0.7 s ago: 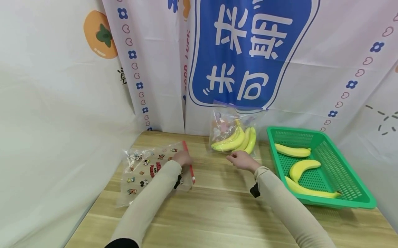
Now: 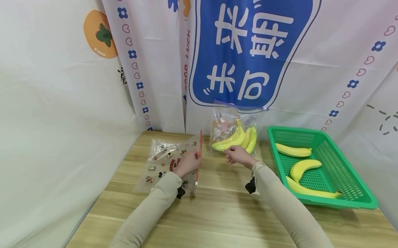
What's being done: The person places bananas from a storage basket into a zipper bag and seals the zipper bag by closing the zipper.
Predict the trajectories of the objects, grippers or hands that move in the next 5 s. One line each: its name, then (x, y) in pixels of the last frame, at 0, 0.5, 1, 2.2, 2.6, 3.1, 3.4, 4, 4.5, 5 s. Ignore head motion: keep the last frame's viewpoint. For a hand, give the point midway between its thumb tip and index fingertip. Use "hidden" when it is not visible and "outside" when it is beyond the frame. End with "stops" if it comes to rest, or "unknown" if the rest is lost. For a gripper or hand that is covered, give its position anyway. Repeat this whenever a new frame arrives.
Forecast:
clear cartoon-print bag with red zipper: (171, 165) (185, 165) (190, 165) (196, 161) (198, 161) (199, 160) (200, 158) (201, 158) (203, 157) (208, 159)
left hand: (194, 160) (206, 163) (213, 165) (220, 161) (221, 156) (219, 153) (219, 153) (217, 153) (217, 148) (211, 145)
right hand: (219, 152) (216, 146) (215, 146) (220, 146) (222, 142) (223, 141) (224, 142) (225, 145) (225, 147) (228, 149)

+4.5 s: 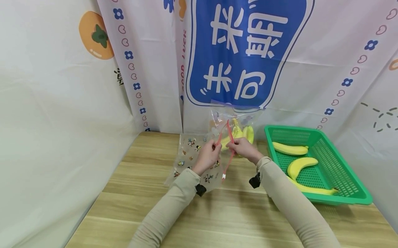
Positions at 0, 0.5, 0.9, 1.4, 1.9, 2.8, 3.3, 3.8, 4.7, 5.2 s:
clear cartoon-print bag with red zipper: (200, 157) (205, 159) (206, 157) (209, 155) (209, 154) (206, 162) stops
left hand: (215, 148) (208, 145) (202, 142) (195, 139) (193, 139) (207, 141) stops
right hand: (223, 147) (225, 148) (229, 146) (235, 146) (237, 148) (235, 151) (260, 144) (276, 155) (284, 173) (282, 175)

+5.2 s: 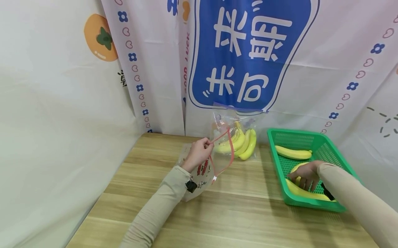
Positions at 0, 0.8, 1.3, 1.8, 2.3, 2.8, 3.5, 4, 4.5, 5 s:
yellow banana: (307, 194) (306, 194) (304, 193) (298, 189) (292, 183) (291, 182) (288, 171) (289, 164) (282, 157) (269, 150)
right hand: (284, 179) (287, 186) (285, 181) (281, 174) (280, 167) (280, 165) (281, 155) (285, 148) (282, 140) (271, 134)

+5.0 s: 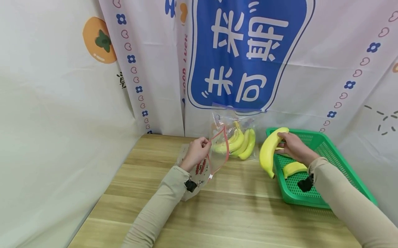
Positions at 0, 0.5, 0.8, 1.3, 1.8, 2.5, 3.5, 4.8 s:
clear cartoon-print bag with red zipper: (202, 165) (202, 165) (203, 165) (203, 165) (203, 164) (205, 163) (206, 164) (210, 162)
yellow banana: (268, 149) (255, 140) (247, 137) (236, 137) (233, 142) (226, 152) (218, 168) (214, 172)
right hand: (269, 133) (260, 126) (253, 124) (243, 125) (239, 131) (230, 140) (222, 158) (220, 163)

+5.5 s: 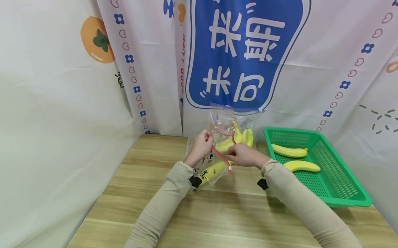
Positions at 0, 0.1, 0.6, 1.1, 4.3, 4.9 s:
right hand: (221, 158) (223, 155) (246, 142) (275, 137) (305, 162) (300, 160)

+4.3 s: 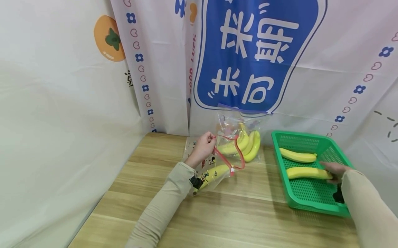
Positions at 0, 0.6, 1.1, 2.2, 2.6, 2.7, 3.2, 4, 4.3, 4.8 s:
yellow banana: (308, 173) (309, 170) (307, 169) (304, 156) (288, 149) (285, 149) (271, 149) (257, 150) (253, 152) (242, 155)
right hand: (315, 167) (309, 165) (305, 162) (305, 151) (292, 145) (289, 144) (276, 145) (261, 148) (256, 149) (247, 150)

